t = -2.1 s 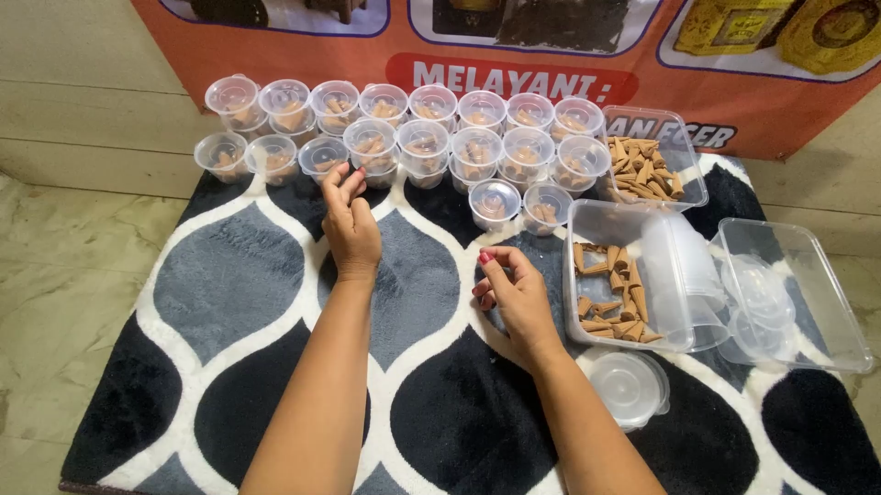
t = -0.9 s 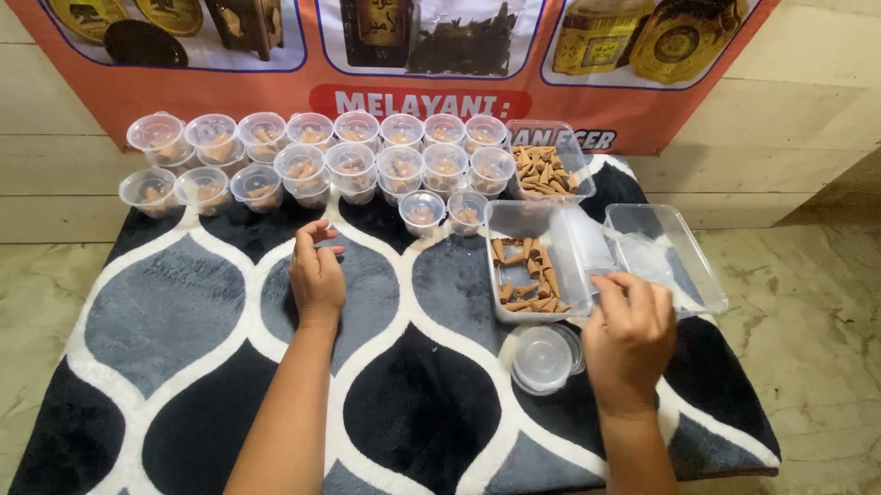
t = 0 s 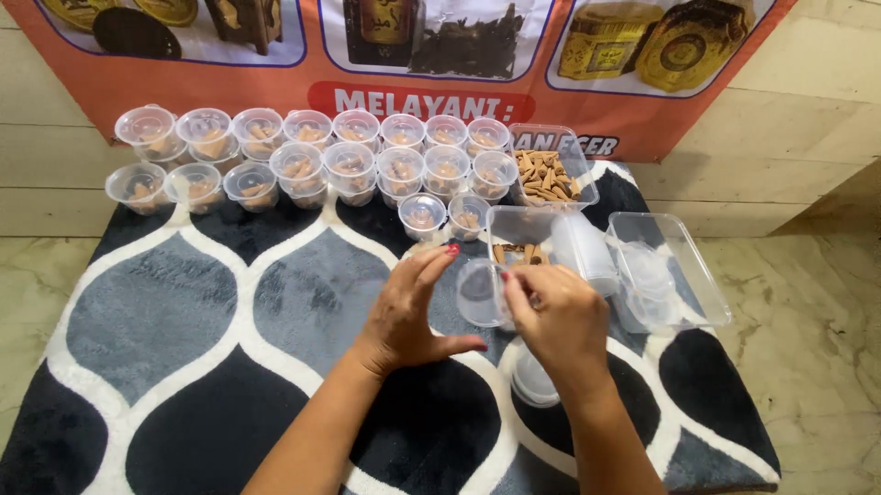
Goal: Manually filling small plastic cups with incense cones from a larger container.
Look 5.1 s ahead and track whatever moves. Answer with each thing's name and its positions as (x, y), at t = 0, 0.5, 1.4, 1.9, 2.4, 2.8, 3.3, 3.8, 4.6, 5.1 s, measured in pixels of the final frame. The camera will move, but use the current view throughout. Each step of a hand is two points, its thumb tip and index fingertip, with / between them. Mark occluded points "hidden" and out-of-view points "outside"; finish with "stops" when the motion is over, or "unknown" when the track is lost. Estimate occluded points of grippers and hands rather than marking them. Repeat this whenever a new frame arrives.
small clear plastic cup: (483, 293) (439, 268) (458, 313) (459, 309) (459, 313) (460, 316) (455, 314) stops
brown incense cone: hidden hidden hidden hidden hidden (491, 273) (447, 317) stops
left hand: (492, 345)/(456, 251) (457, 294)/(427, 238) (457, 351)/(467, 289) stops
right hand: (507, 273)/(507, 284) (509, 267)/(497, 276) (467, 331)/(481, 342) (539, 265)/(529, 270) (531, 262)/(526, 276) (506, 280)/(507, 278) (469, 312)/(468, 326) (556, 250)/(550, 254) (533, 259)/(535, 259) (476, 300)/(477, 305)

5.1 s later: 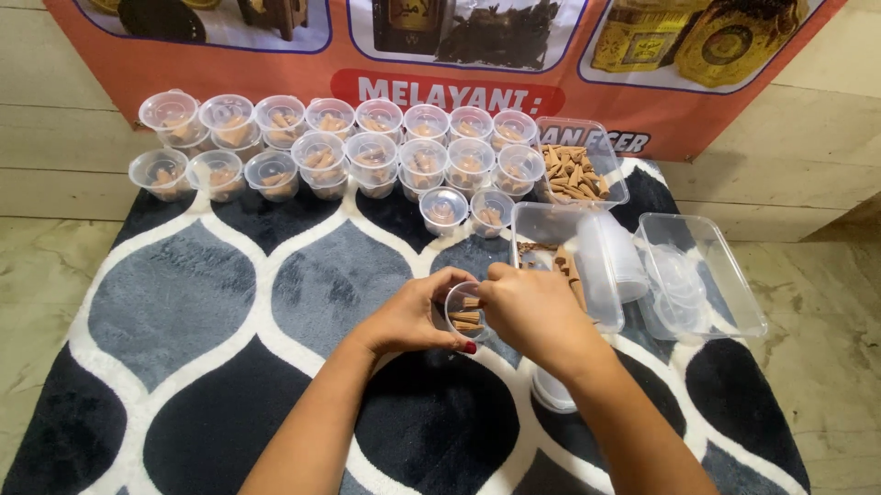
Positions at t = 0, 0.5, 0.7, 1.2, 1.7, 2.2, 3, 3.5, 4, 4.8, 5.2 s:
small clear plastic cup: (471, 312) (468, 313) (471, 314) (471, 314) (471, 314) (463, 314) (470, 314) (468, 316) (468, 316) (465, 310) (438, 282)
round clear plastic lid: (553, 384) (553, 384) (553, 384) (553, 384) (553, 384) (553, 384) (553, 384) (553, 384) (553, 384) (571, 380) (463, 346)
round clear plastic lid: hidden hidden hidden hidden hidden hidden hidden hidden hidden (570, 382) (466, 353)
brown incense cone: hidden hidden hidden hidden (509, 278) (492, 292) (465, 314) (463, 316) (463, 316) (461, 310) hidden
brown incense cone: hidden hidden hidden hidden hidden hidden (527, 287) (463, 302) (457, 306) (455, 301) hidden
left hand: (474, 357)/(480, 289) (468, 353)/(479, 291) (475, 356)/(480, 290) (474, 357)/(478, 290) (476, 360)/(481, 293) (461, 350)/(478, 291) (475, 359)/(480, 293) (471, 356)/(478, 292) (470, 358)/(477, 294) (463, 352)/(471, 291) (444, 321)/(439, 258)
right hand: (494, 301)/(495, 307) (481, 305)/(478, 316) (549, 270)/(548, 272) (553, 303)/(549, 300) (517, 292)/(519, 284) (469, 314)/(468, 319) (530, 293)/(536, 291) (491, 308)/(476, 303) (507, 297)/(490, 302) (590, 368)/(592, 372) (490, 341)/(487, 329)

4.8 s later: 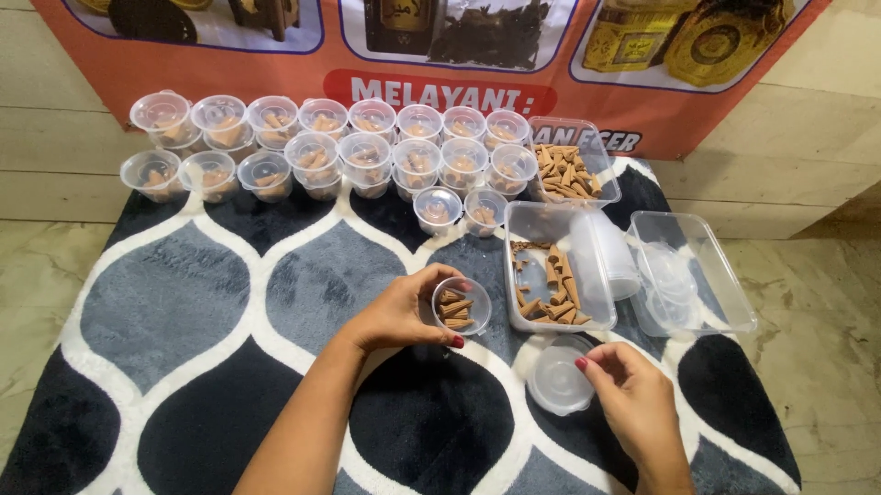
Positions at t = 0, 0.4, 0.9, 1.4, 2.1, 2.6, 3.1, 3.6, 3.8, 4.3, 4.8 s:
small clear plastic cup: (460, 307) (433, 278) (400, 259) (353, 229) (388, 254) (420, 267) (418, 270) (421, 268) stops
round clear plastic lid: (563, 374) (459, 339) (421, 259) (408, 309) (419, 273) (415, 264) (414, 266) (417, 264) (419, 265) stops
round clear plastic lid: (563, 378) (460, 349) (428, 264) (418, 316) stops
left hand: (457, 348)/(466, 287) (439, 317)/(434, 255) (421, 289)/(396, 234) (380, 254)/(337, 209) (405, 283)/(379, 228) (421, 296)/(418, 233) (414, 272)/(407, 242) (422, 270)/(409, 239) (425, 264)/(412, 240) (428, 262)/(417, 241) (430, 259)/(409, 233)
right hand: (583, 364)/(585, 367) (484, 336)/(481, 325) (451, 261)/(443, 252) (416, 297)/(418, 276) (402, 304)/(421, 265) (393, 298)/(418, 266) (391, 303)/(415, 264) (430, 262)/(431, 244) (432, 259)/(434, 240) (432, 259)/(435, 245) (433, 255)/(438, 246)

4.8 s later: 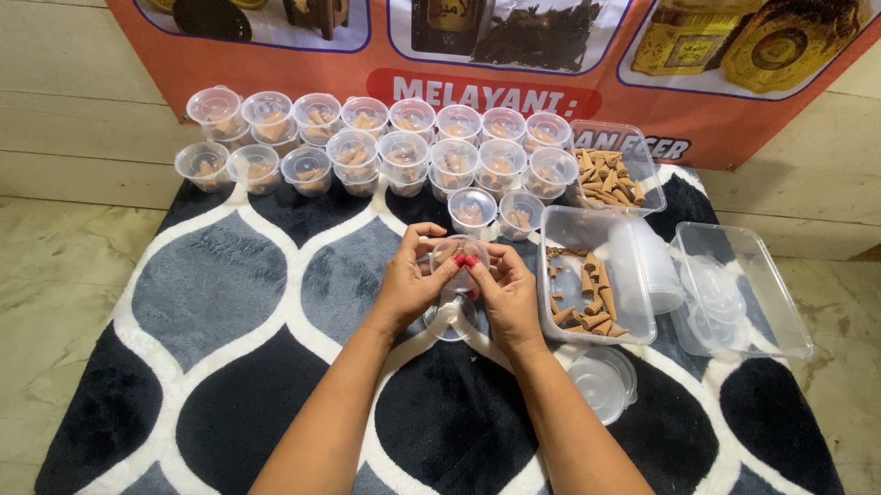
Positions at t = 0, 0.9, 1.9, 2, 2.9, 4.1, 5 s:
left hand: (462, 259)/(442, 233) (450, 259)/(440, 240) (454, 268)/(448, 239) (456, 271)/(445, 239) (455, 272)/(452, 242) (456, 271)/(455, 242) (447, 245)/(455, 242)
right hand: (466, 256)/(471, 247) (471, 261)/(484, 247) (471, 258)/(484, 245) (471, 256)/(485, 245) (474, 259)/(487, 248) (472, 259)/(487, 247) (450, 275)/(475, 241)

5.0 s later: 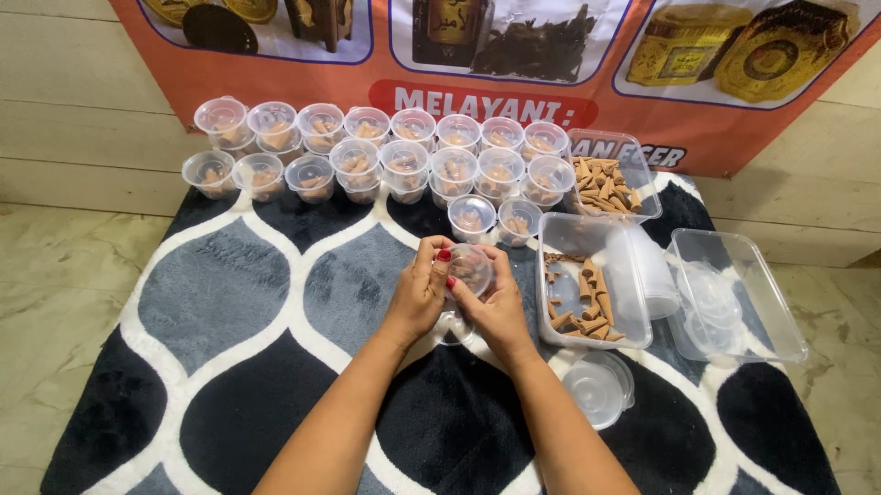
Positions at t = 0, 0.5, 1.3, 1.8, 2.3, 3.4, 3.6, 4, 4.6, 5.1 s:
left hand: (447, 251)/(455, 248) (468, 296)/(451, 257) (462, 282)/(448, 242) (460, 281)/(451, 245) (460, 280)/(450, 247) (456, 271)/(457, 247) stops
right hand: (450, 280)/(474, 247) (493, 258)/(483, 242) (474, 268)/(485, 252) (475, 263)/(486, 256) stops

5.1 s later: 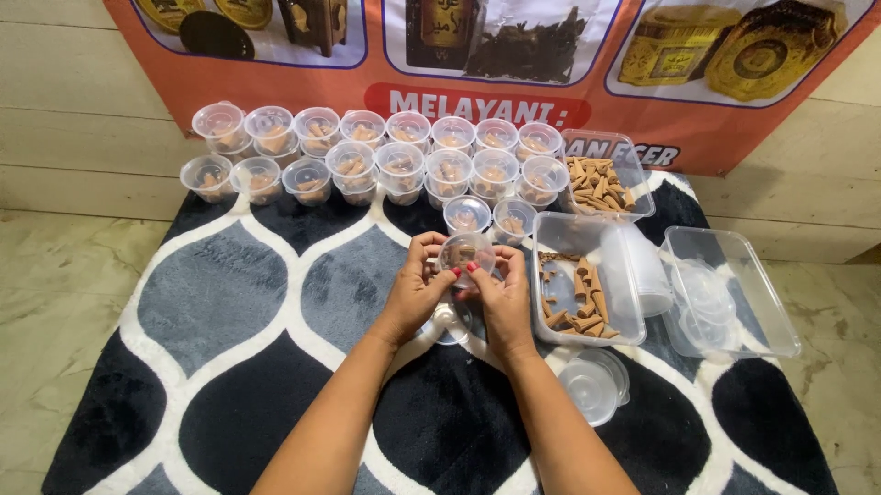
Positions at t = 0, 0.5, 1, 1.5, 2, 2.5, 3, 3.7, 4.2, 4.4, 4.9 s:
small clear plastic cup: (465, 263) (469, 262) (465, 262) (465, 264) (468, 264) (468, 265) (466, 264) (461, 268) (457, 271) (460, 271) (454, 280)
round clear plastic lid: (465, 258) (470, 258) (465, 260) (465, 261) (468, 262) (468, 261) (466, 261) (461, 265) (457, 268) (460, 268) (454, 277)
left hand: (455, 273)/(447, 241) (466, 288)/(451, 241) (458, 280)/(446, 243) (460, 280)/(445, 244) (454, 275)/(448, 246) (455, 278)/(449, 244) (453, 273)/(445, 245) (448, 263)/(445, 247) (445, 250)/(439, 251) (451, 257)/(448, 244) (455, 258)/(451, 251)
right hand: (468, 261)/(485, 248) (471, 260)/(485, 247) (477, 261)/(485, 255) (474, 262)/(485, 253) (472, 263)/(484, 256) (475, 257)/(481, 249) (473, 261)/(484, 251) (463, 267)/(472, 249) (479, 256)/(468, 238) (475, 261)/(470, 242) (450, 277)/(465, 249)

